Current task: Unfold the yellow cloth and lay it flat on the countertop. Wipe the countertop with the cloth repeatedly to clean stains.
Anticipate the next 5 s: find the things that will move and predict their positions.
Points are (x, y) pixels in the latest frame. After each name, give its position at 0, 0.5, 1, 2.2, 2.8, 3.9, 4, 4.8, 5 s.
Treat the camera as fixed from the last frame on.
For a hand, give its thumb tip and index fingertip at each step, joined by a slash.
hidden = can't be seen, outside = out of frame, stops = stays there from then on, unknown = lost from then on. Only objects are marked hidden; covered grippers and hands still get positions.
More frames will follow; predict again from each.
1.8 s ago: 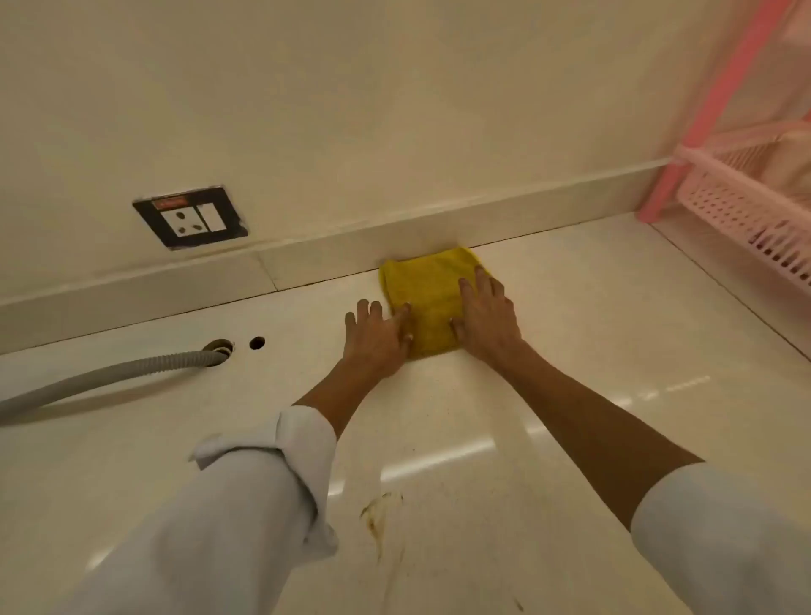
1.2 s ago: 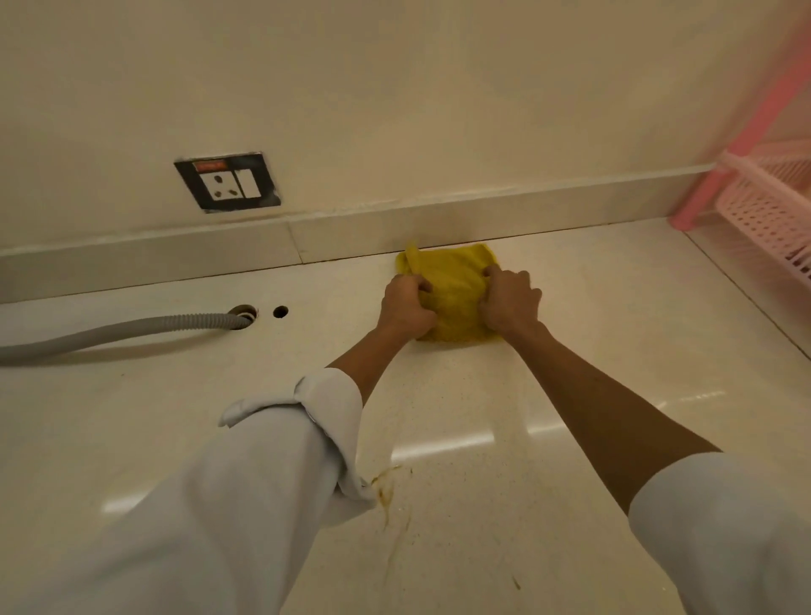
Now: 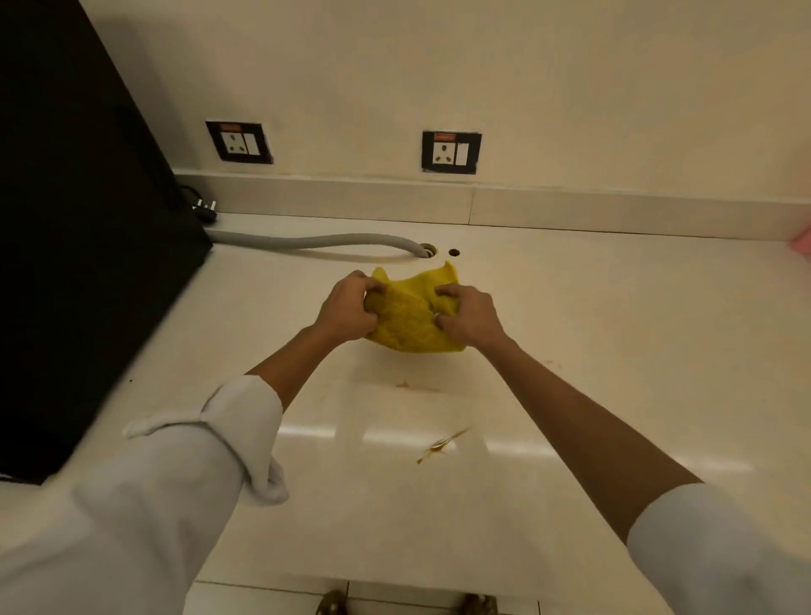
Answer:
yellow cloth: (412, 312) (390, 357) (396, 354) (300, 376) (399, 433) (375, 326) (363, 342) (448, 467) (502, 462)
left hand: (368, 319)/(381, 292) (343, 360)/(332, 321) (245, 367)/(236, 339) (235, 365)/(234, 339) (307, 382)/(293, 355) (301, 382)/(294, 347) (297, 381)/(293, 347) (319, 405)/(309, 357) (332, 405)/(313, 356)
right hand: (435, 317)/(437, 289) (416, 365)/(435, 338) (354, 356)/(392, 322) (249, 385)/(285, 344) (352, 432)/(387, 387) (333, 328)/(362, 298) (318, 345)/(347, 311) (396, 465)/(432, 414) (449, 455)/(486, 410)

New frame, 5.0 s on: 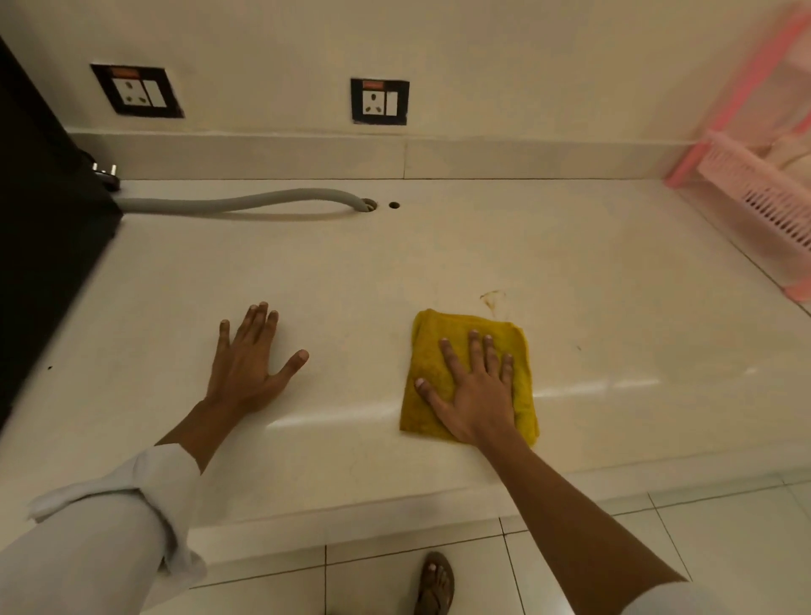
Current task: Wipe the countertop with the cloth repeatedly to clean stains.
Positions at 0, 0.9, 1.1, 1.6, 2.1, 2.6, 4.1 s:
yellow cloth: (470, 377) (465, 250) (431, 235) (423, 287) (447, 365) (512, 404) (487, 266)
left hand: (301, 352)/(270, 311) (365, 341)/(330, 305) (365, 342)/(329, 305) (366, 344)/(328, 304) (361, 341)/(329, 305) (367, 342)/(327, 311) (467, 263)/(440, 248)
right hand: (422, 379)/(449, 337) (429, 252)/(446, 228) (396, 238)/(413, 215) (385, 299)/(393, 263) (401, 378)/(415, 330) (468, 410)/(485, 359) (458, 268)/(462, 238)

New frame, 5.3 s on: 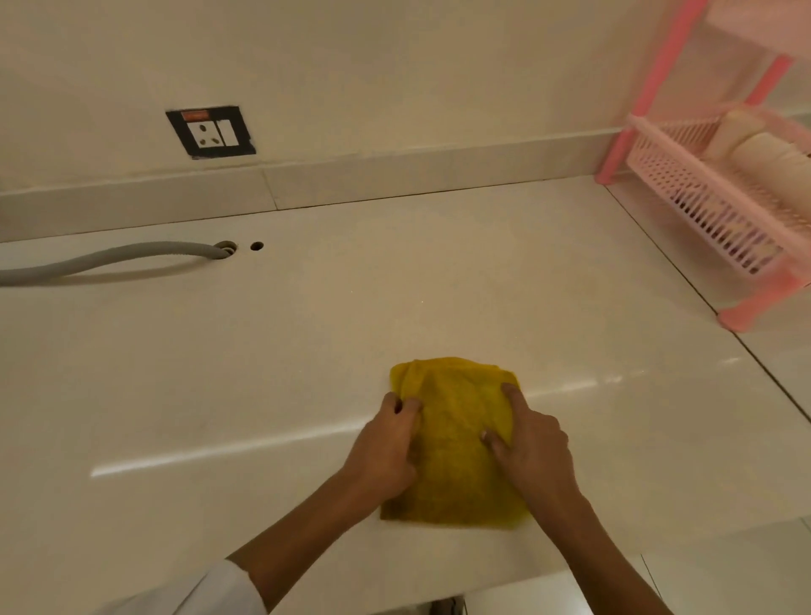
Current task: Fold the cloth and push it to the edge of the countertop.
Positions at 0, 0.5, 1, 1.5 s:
yellow cloth: (455, 441) (475, 302) (433, 219) (429, 223)
left hand: (414, 451)/(422, 397) (445, 314)/(435, 272) (405, 229)/(400, 198) (408, 238)/(403, 215)
right hand: (482, 419)/(513, 376) (506, 283)/(511, 257) (459, 201)/(465, 183) (438, 219)/(448, 202)

